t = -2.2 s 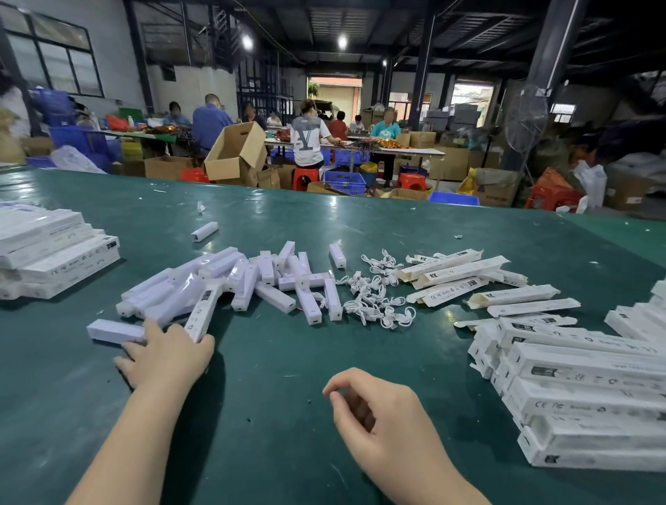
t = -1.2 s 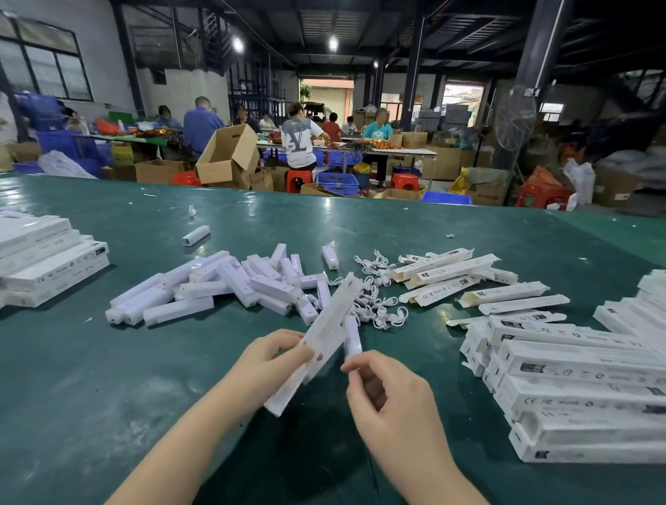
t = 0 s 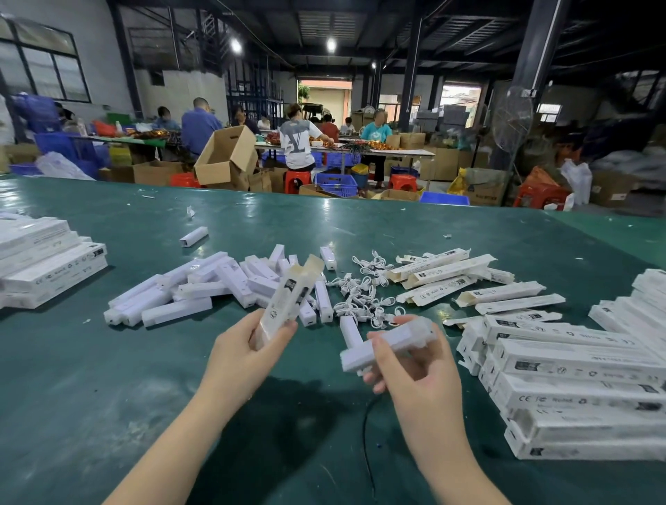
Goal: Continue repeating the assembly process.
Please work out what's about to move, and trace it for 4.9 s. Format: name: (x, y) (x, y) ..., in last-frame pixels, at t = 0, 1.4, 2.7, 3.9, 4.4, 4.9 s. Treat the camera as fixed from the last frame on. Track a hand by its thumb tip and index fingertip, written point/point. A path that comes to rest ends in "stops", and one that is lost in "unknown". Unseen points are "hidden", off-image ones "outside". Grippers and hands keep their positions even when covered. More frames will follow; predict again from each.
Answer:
white printed carton: (283, 305) (298, 365) (311, 368) (313, 343) (309, 336) (286, 334)
white light bar: (387, 345) (396, 342) (373, 339) hidden hidden hidden
coiled white cable: hidden hidden hidden hidden (385, 314) (380, 341)
left hand: (291, 321)/(288, 320) (312, 366)/(285, 364) (316, 377)/(291, 375) (311, 353)/(284, 363) (309, 345)/(277, 356) (307, 338)/(302, 344)
right hand: (373, 341)/(390, 327) (386, 337)/(422, 308) (357, 346)/(391, 330) (379, 340)/(370, 321) (381, 345)/(361, 309) (381, 343)/(364, 334)

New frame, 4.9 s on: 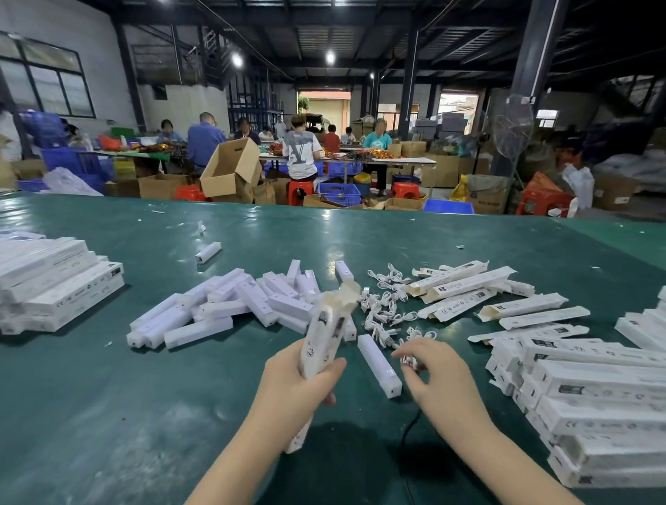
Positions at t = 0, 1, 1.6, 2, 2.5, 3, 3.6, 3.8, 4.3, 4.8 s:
white printed carton: (317, 359) (336, 398) (338, 399) (347, 386) (350, 390) (351, 396) (355, 396) (357, 396) (359, 398) (351, 379)
coiled white cable: (410, 362) (374, 387) (386, 392) (434, 344) (420, 363) (409, 376) hidden hidden hidden hidden
left hand: (339, 363)/(334, 369) (372, 391)/(371, 385) (377, 393)/(372, 392) (341, 396)/(341, 389) (347, 405)/(350, 394) (348, 408)/(349, 399) (344, 407)/(351, 395) (347, 408)/(351, 397) (351, 412)/(354, 402) (342, 394)/(350, 377)
right hand: (411, 364)/(392, 355) (365, 433)/(373, 352) (375, 417)/(377, 380) (438, 357)/(440, 329) (414, 374)/(421, 354) (402, 385)/(414, 377) (393, 388)/(388, 392) (408, 399)/(394, 374) (402, 385)/(401, 373) (375, 414)/(379, 344)

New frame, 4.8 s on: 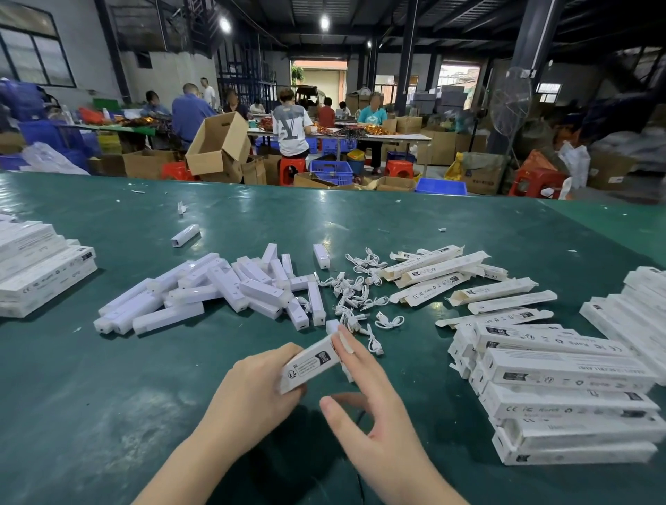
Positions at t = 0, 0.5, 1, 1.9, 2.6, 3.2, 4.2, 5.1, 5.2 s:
white printed carton: (305, 368) (314, 381) (325, 384) (336, 386) (342, 386) (354, 357) (440, 370) (575, 382) (575, 382)
left hand: (301, 380)/(307, 364) (308, 391)/(315, 381) (315, 401)/(325, 378) (327, 401)/(337, 377) (336, 400)/(346, 375) (323, 384)/(330, 350) (320, 395)/(338, 343) (319, 390)/(342, 392) (317, 393)/(338, 394)
right hand: (323, 403)/(329, 335) (348, 368)/(343, 350) (359, 367)/(350, 344) (372, 363)/(360, 338) (360, 369)/(358, 338) (398, 346)/(425, 307) (468, 410)/(447, 361) (384, 348)/(380, 337) (373, 343)/(379, 329)

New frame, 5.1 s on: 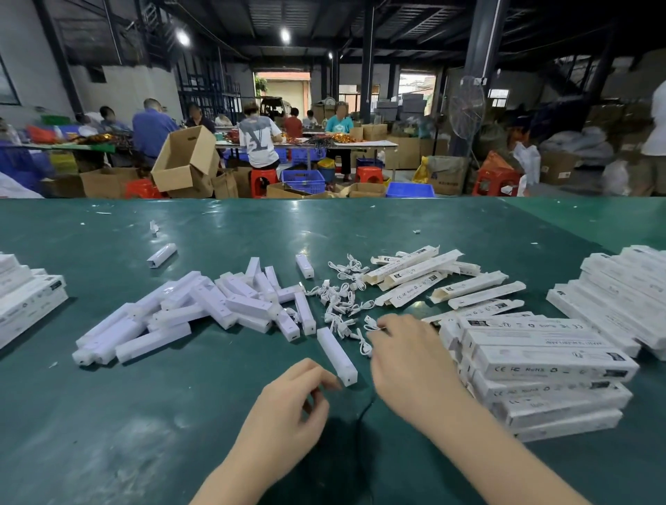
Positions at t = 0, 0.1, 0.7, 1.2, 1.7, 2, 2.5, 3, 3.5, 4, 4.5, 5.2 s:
white printed carton: (416, 288) (416, 288) (410, 283) (335, 275) (304, 331) (265, 356) (286, 366) (279, 360) (281, 357) (285, 360) (286, 358) (291, 360)
left hand: (320, 396)/(342, 395) (318, 399)/(338, 398) (316, 395)/(332, 397) (321, 379)/(308, 325) (300, 366)/(301, 343) (283, 335)/(297, 344) (288, 343)/(298, 354) (279, 343)/(294, 352) (284, 345)/(304, 348) (285, 344)/(304, 345) (288, 342)/(307, 343) (290, 344)/(317, 346)
right hand: (377, 349)/(372, 338) (365, 345)/(369, 331) (381, 311)/(393, 299) (381, 267)/(378, 243) (363, 338)/(358, 313) (303, 403)/(304, 374) (323, 405)/(309, 368) (322, 389)/(322, 392) (326, 385)/(334, 393) (329, 377)/(331, 375) (330, 375)/(330, 368) (326, 379)/(329, 371)

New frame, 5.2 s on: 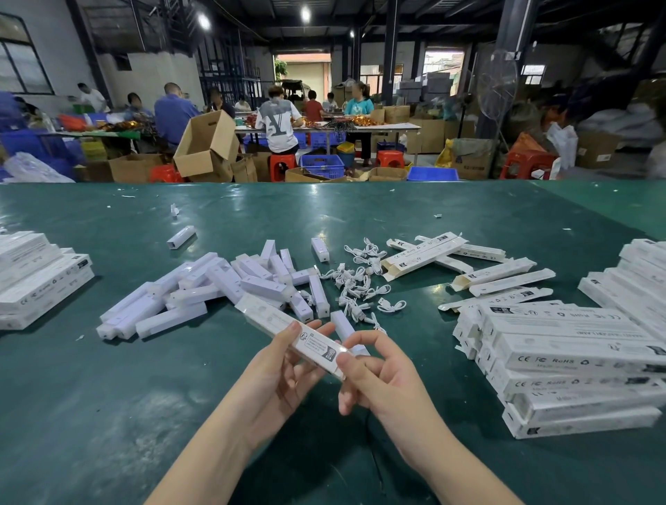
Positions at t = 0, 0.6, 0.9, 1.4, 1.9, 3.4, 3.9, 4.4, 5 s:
white light bar: (346, 329) (346, 329) (346, 329) (358, 356) (401, 312) hidden hidden hidden hidden
white printed carton: (297, 336) (311, 350) (295, 348) (288, 347) (300, 344) (310, 354) (291, 331) (282, 351) (295, 367)
coiled white cable: (379, 325) (379, 325) (379, 325) (379, 325) (379, 325) (379, 325) (379, 325) (355, 357) (338, 375)
left hand: (301, 324)/(329, 327) (316, 338)/(348, 345) (311, 338)/(328, 327) (307, 348)/(305, 340) (302, 352)/(291, 353) (303, 374)/(290, 369) (315, 341)/(306, 347) (312, 341)/(314, 343) (339, 380)/(338, 368)
right hand: (336, 359)/(340, 351) (320, 403)/(323, 358) (331, 401)/(335, 346) (369, 363)/(375, 358) (419, 311)/(407, 306) (359, 339)/(348, 351) (370, 347)/(374, 320) (366, 350)/(363, 342) (343, 364)/(336, 345)

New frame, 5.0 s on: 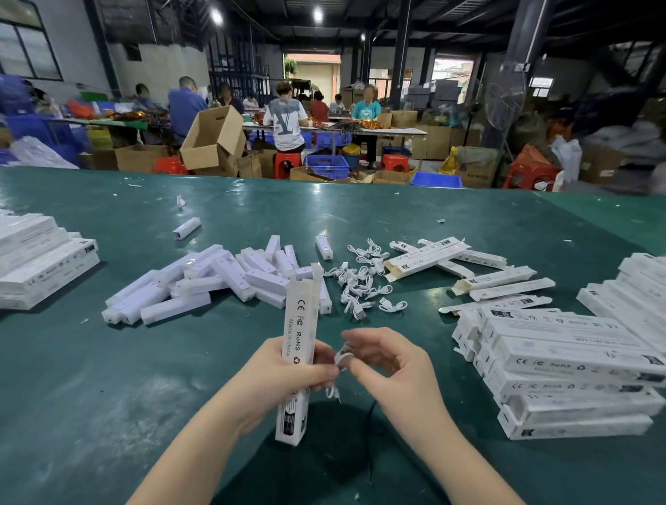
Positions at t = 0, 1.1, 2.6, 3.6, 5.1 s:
white printed carton: (298, 359) (293, 356) (307, 355) (306, 352) (309, 348)
coiled white cable: (339, 370) (335, 357) (365, 341) hidden hidden
left hand: (340, 374)/(339, 362) (336, 362)/(334, 358) (294, 364)/(308, 355) (298, 364)/(312, 349) (302, 361)/(311, 349)
right hand: (345, 359)/(339, 339) (326, 383)/(330, 332) (356, 348)/(361, 335) (365, 352)/(349, 331) (329, 374)/(337, 312)

